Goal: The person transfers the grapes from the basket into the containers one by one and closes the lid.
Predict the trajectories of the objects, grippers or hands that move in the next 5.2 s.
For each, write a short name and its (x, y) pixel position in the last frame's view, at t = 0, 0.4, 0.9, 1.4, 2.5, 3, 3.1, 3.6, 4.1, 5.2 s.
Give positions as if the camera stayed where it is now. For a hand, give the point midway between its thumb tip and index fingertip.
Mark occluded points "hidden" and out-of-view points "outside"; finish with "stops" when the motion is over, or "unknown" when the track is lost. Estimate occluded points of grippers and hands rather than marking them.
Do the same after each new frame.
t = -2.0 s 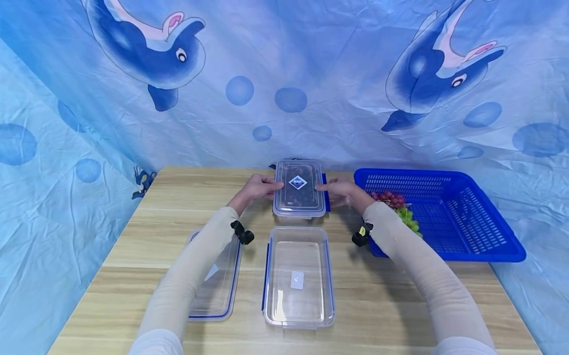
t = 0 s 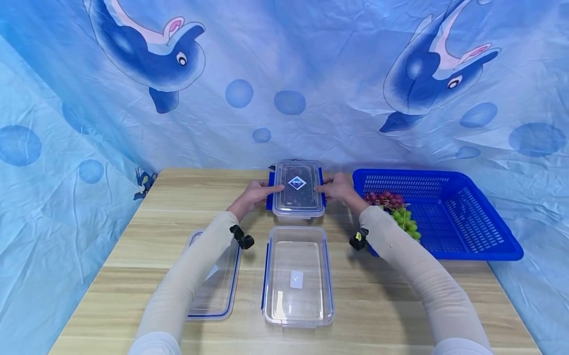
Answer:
left hand: (275, 188) (275, 186) (275, 188) (274, 185) (270, 218) (271, 262) (269, 269) (267, 290) (268, 295) (268, 296)
right hand: (313, 188) (314, 188) (313, 188) (313, 187) (333, 189) (346, 201) (351, 203) (386, 200) (408, 207) (396, 219)

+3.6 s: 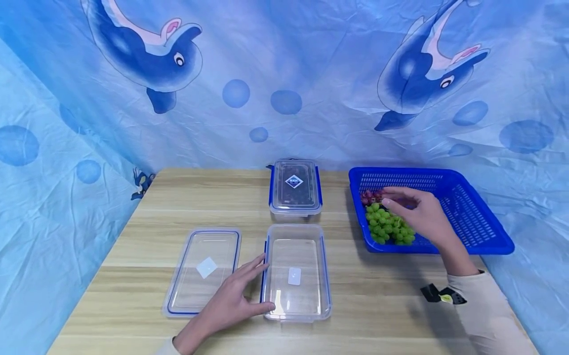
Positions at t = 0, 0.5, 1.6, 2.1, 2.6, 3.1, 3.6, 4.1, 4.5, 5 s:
bunch of green grapes: (403, 229) (403, 229) (403, 229) (400, 225) (401, 225) (403, 223) (410, 206) (385, 204) (356, 214) (320, 237)
right hand: (382, 197) (403, 203) (392, 216) (394, 216) (400, 215) (408, 211) (418, 195) (393, 190) (361, 199) (322, 220)

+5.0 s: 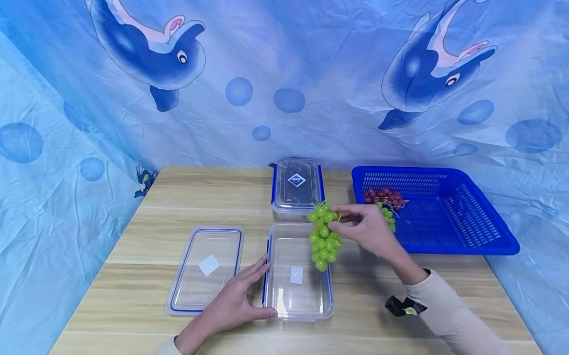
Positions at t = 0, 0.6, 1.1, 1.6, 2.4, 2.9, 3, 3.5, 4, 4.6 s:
bunch of green grapes: (324, 237) (296, 270) (287, 280) (287, 281) stops
right hand: (325, 219) (294, 251) (282, 264) (282, 268) (287, 267) (286, 269) (287, 268) (312, 248) (365, 209) (382, 208)

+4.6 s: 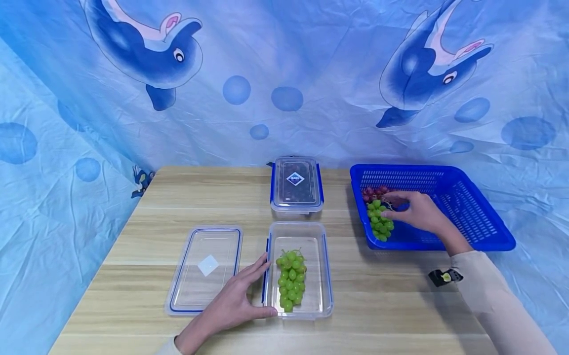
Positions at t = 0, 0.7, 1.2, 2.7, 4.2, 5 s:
bunch of green grapes: (380, 220) (380, 220) (381, 220) (386, 197) (315, 262) (306, 278)
right hand: (380, 206) (377, 214) (379, 215) (393, 190) (315, 253) (303, 272)

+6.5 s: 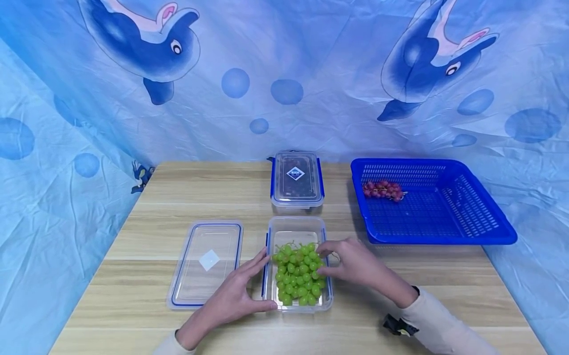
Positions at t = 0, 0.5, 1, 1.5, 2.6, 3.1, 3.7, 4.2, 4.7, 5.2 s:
bunch of red grapes: (383, 190) (383, 190) (383, 190) (383, 190) (383, 190) (383, 190) (381, 188) (380, 187) (382, 179) (387, 171)
right hand: (311, 265) (310, 265) (309, 254) (348, 223) (396, 171) (387, 183) (381, 192) (382, 188) (388, 179) (394, 171)

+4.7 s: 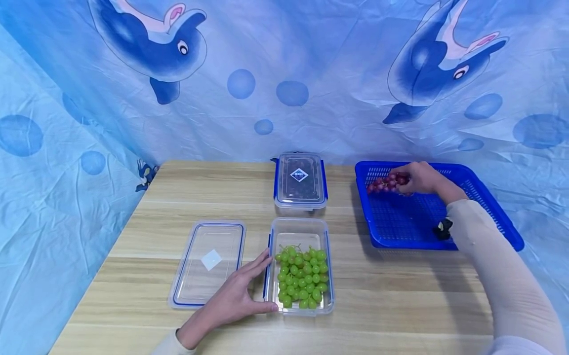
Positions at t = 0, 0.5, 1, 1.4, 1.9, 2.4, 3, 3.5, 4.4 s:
bunch of red grapes: (388, 183) (392, 176) (379, 176) (348, 197) (312, 223) (299, 231) (297, 238) (302, 239) (302, 239)
left hand: (269, 285) (270, 284) (270, 284) (270, 285) (270, 285) (270, 284) (269, 284) (263, 269) (181, 254)
right hand: (392, 183) (399, 175) (386, 176) (354, 196) (315, 221) (298, 230) (295, 238) (301, 223) (239, 253)

